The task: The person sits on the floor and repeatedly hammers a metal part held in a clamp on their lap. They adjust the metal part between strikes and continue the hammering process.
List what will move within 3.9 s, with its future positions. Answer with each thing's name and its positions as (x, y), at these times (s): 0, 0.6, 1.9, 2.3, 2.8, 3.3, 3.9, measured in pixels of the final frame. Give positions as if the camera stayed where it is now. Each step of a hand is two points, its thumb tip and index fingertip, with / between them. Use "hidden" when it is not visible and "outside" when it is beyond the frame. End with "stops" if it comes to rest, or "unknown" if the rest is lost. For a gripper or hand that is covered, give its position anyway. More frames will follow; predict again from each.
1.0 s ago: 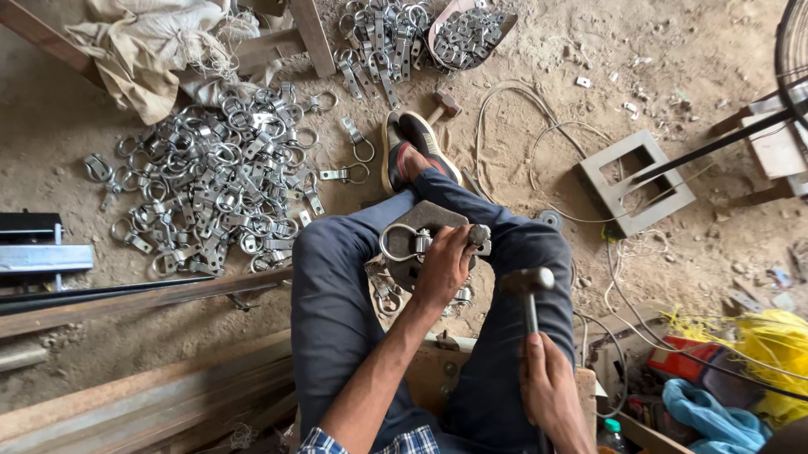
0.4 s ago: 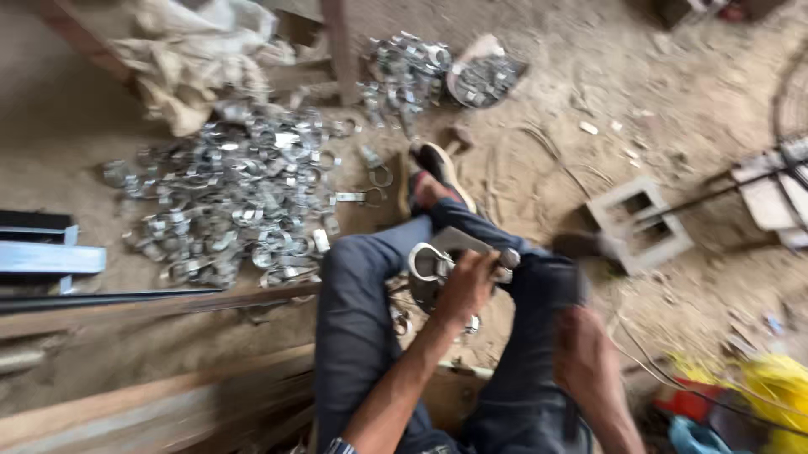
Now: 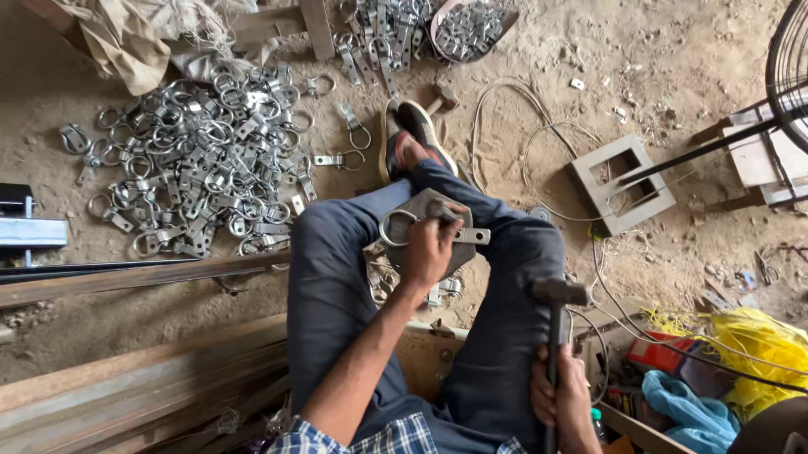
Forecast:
hammer with dark handle: (557, 325) (577, 313) (562, 283) (536, 313) (543, 308) stops
short steel punch: (439, 212) (452, 217) (475, 229) (440, 228) (450, 231) (468, 228) (482, 233)
left hand: (461, 219)/(460, 214) (473, 224)/(468, 218) (472, 236)/(469, 220) (456, 231)/(455, 221) (471, 236)/(468, 227) (480, 238)/(477, 228) (480, 243)/(475, 224)
right hand: (573, 345)/(541, 354) (584, 331)/(556, 344) (570, 318)/(548, 336) (546, 333)/(525, 350) (554, 326)/(531, 343) stops

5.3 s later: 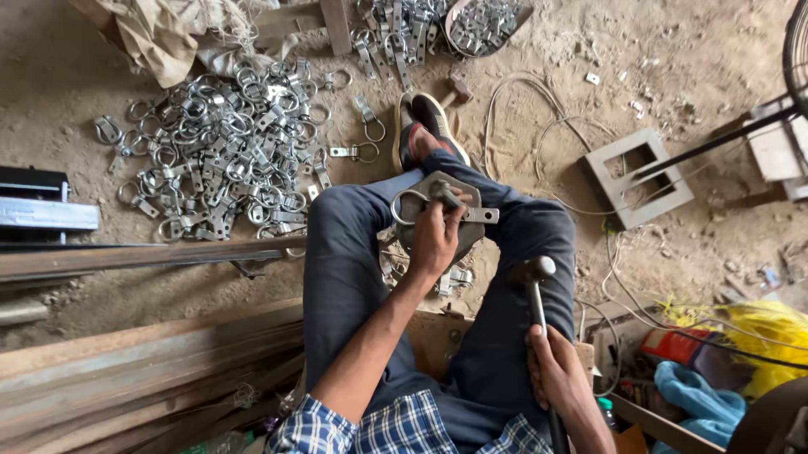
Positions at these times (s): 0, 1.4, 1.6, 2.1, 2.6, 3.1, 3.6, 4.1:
hammer with dark handle: (535, 303) (538, 296) (596, 266) (557, 244) (563, 304) (565, 299) (556, 296) (666, 253)
short steel punch: (443, 194) (489, 204) (493, 205) (475, 203) (448, 191) (459, 190) (483, 203) (493, 202)
left hand: (461, 207)/(462, 202) (490, 213)/(485, 194) (493, 211)/(489, 195) (474, 203)/(469, 200) (470, 198)/(466, 193) (479, 198)/(474, 194) (486, 212)/(478, 195) (488, 212)/(484, 197)
right hand: (542, 330)/(527, 346) (550, 316)/(531, 340) (596, 305)/(595, 309) (548, 277)/(544, 289) (576, 326)/(549, 341) (578, 320)/(551, 338) (559, 314)/(542, 340) (598, 259)/(589, 262)

